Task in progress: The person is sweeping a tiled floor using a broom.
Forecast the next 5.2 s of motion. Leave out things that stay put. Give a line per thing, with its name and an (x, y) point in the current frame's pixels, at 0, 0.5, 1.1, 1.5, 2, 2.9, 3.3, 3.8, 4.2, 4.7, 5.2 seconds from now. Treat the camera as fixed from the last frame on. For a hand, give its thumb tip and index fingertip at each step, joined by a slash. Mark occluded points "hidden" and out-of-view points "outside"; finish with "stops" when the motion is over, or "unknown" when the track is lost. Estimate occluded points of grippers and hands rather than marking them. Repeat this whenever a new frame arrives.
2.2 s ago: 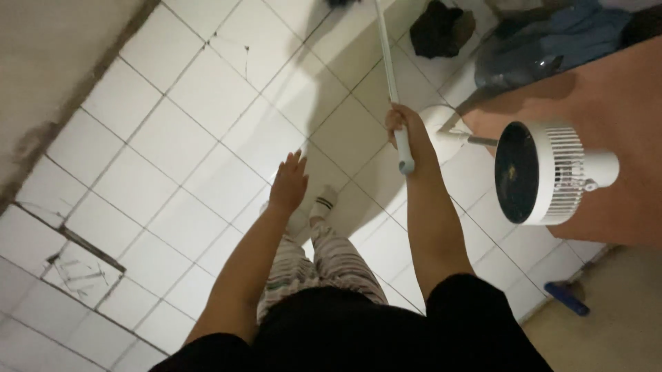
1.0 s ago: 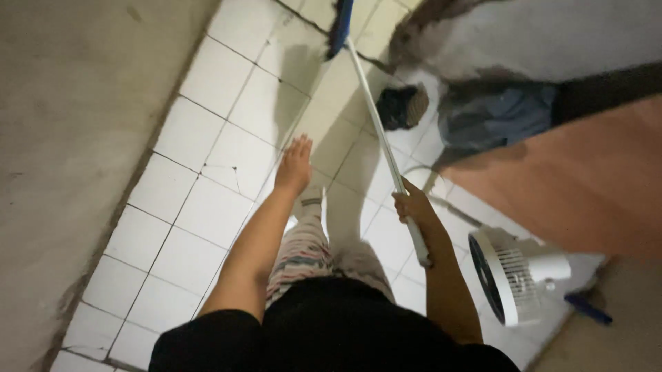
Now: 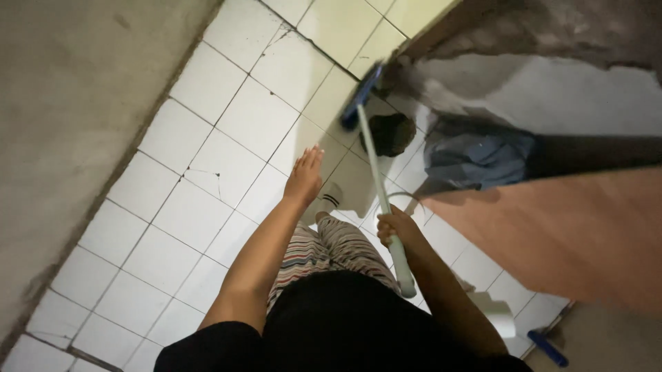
broom with blue head and white handle: (373, 163) (335, 51) (254, 163) (235, 133) outside outside (301, 9) outside outside (277, 13) (289, 18)
left hand: (316, 172)/(321, 150) (282, 171)/(280, 148) (238, 140)/(229, 116) (193, 125)/(175, 103) (224, 114)/(208, 91) (244, 92)/(232, 67) (258, 72)/(248, 45) (246, 98)/(233, 73) (260, 89)/(251, 64) (249, 91)/(242, 64) (188, 99)/(185, 74)
right hand: (382, 216)/(383, 210) (336, 124)/(335, 111) (296, 193)/(296, 194) (284, 156)/(281, 155) (306, 62)/(313, 61) (318, 51)/(320, 37) (344, 9)/(340, 23) (342, 13)/(345, 6) outside/(397, 5) (315, 67)/(315, 62) (275, 76)/(295, 62)

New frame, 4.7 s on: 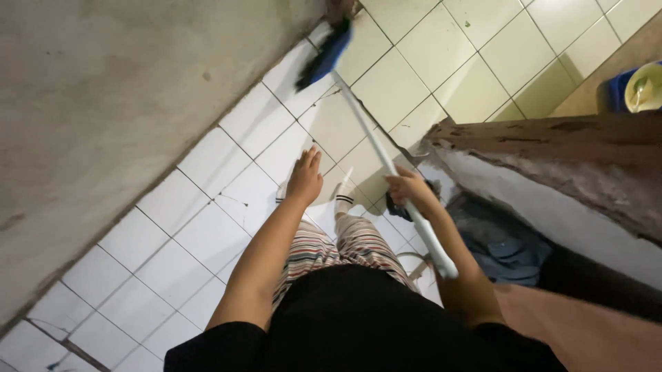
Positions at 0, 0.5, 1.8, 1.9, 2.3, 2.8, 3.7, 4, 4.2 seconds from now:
broom with blue head and white handle: (364, 124) (368, 120) (315, 170) (326, 195) (316, 197) (350, 224) (357, 234) (370, 264) (371, 260)
left hand: (318, 174)/(317, 150) (264, 173)/(266, 150) (280, 189)/(289, 169) (277, 199)/(285, 179) (293, 230)/(301, 209) (291, 233)/(298, 212) (301, 230)/(310, 211) (312, 230)/(326, 213) (301, 217)/(316, 200)
right hand: (389, 179)/(386, 169) (344, 165)/(363, 154) (327, 209)/(318, 215) (330, 238)/(331, 238) (321, 247)/(324, 229) (356, 265)/(354, 254) (359, 284)/(361, 270) (362, 325)/(368, 304) (356, 284)/(360, 286)

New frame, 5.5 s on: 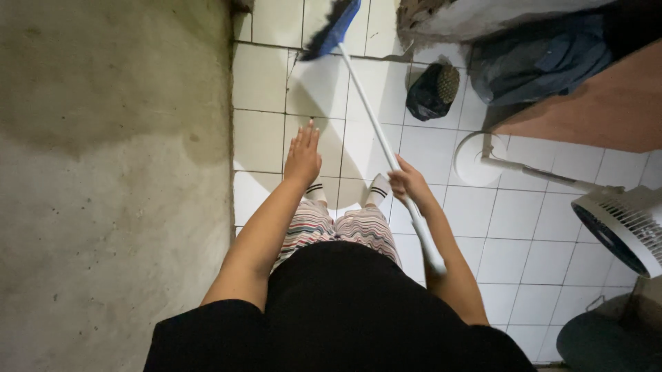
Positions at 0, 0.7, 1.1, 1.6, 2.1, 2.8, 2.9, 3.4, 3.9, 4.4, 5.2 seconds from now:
broom with blue head and white handle: (372, 119) (351, 126) (390, 128) (338, 121) (344, 101) outside outside (352, 53) (328, 67) (357, 59) (371, 19)
left hand: (317, 155)/(316, 128) (306, 159)/(304, 131) (305, 158)/(301, 131) (293, 159)/(288, 132) (298, 155)/(295, 133) (340, 92)/(326, 66) (343, 85)/(333, 57) (378, 83)/(373, 68) (353, 99)/(347, 74) (353, 104)/(342, 82) (345, 108)/(336, 88)
right hand: (392, 173)/(390, 153) (375, 171)/(376, 160) (410, 178)/(413, 160) (374, 164)/(368, 149) (380, 164)/(384, 142) (386, 38)/(385, 35) (383, 35)/(381, 26) (401, 68)/(395, 64) (378, 91)/(368, 86) (415, 81)/(406, 79) (422, 40)/(417, 39)

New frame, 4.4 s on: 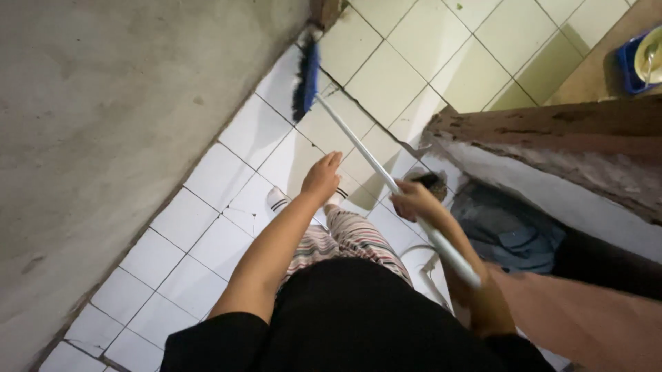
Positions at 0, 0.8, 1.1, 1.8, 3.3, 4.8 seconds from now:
broom with blue head and white handle: (362, 148) (393, 126) (455, 145) (341, 197) (406, 245) (415, 209)
left hand: (337, 177)/(340, 155) (329, 175)/(333, 155) (336, 180)/(341, 163) (335, 183)/(340, 165) (318, 275)/(320, 255) (347, 283)/(347, 264)
right hand: (392, 197)/(388, 189) (418, 170)/(417, 165) (472, 179)/(473, 180) (369, 231)/(366, 216) (426, 278)/(420, 261) (436, 245)/(428, 242)

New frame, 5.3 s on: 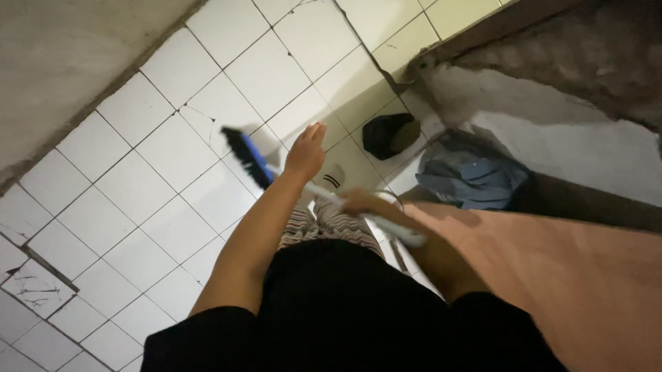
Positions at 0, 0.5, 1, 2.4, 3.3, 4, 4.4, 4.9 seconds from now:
broom with blue head and white handle: (316, 190) (410, 82) (285, 118) outside outside outside outside outside
left hand: (317, 147)/(323, 125) (322, 134)/(329, 111) (310, 87)/(314, 64) outside outside outside outside outside
right hand: (341, 210)/(342, 203) (396, 145)/(406, 126) (311, 143)/(310, 130) (388, 26)/(388, 17) outside outside outside outside

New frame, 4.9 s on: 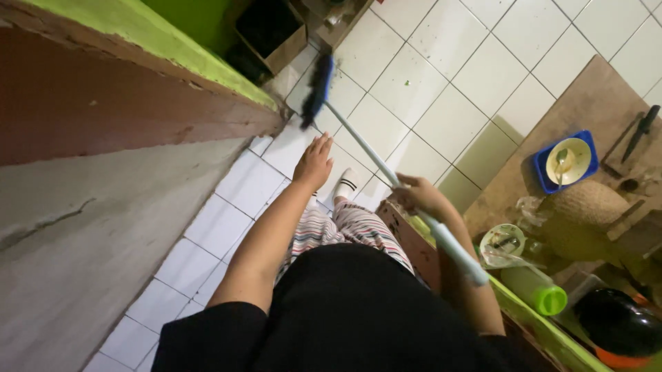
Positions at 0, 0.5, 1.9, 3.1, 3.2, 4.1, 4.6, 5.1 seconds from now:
broom with blue head and white handle: (374, 157) (381, 159) (418, 114) (421, 137) (406, 164) (340, 162) (340, 174) (370, 177)
left hand: (332, 160)/(331, 138) (324, 167)/(324, 144) (325, 176)/(325, 155) (323, 170)/(321, 148) (326, 167)/(325, 146) (317, 171)/(317, 149) (313, 178)/(313, 156) (315, 179)/(315, 158)
right hand: (394, 191)/(393, 177) (401, 197)/(403, 182) (410, 165)/(423, 144) (449, 178)/(449, 162) (435, 197)/(427, 178) (366, 194)/(359, 172) (373, 208)/(362, 186) (403, 218)/(394, 193)

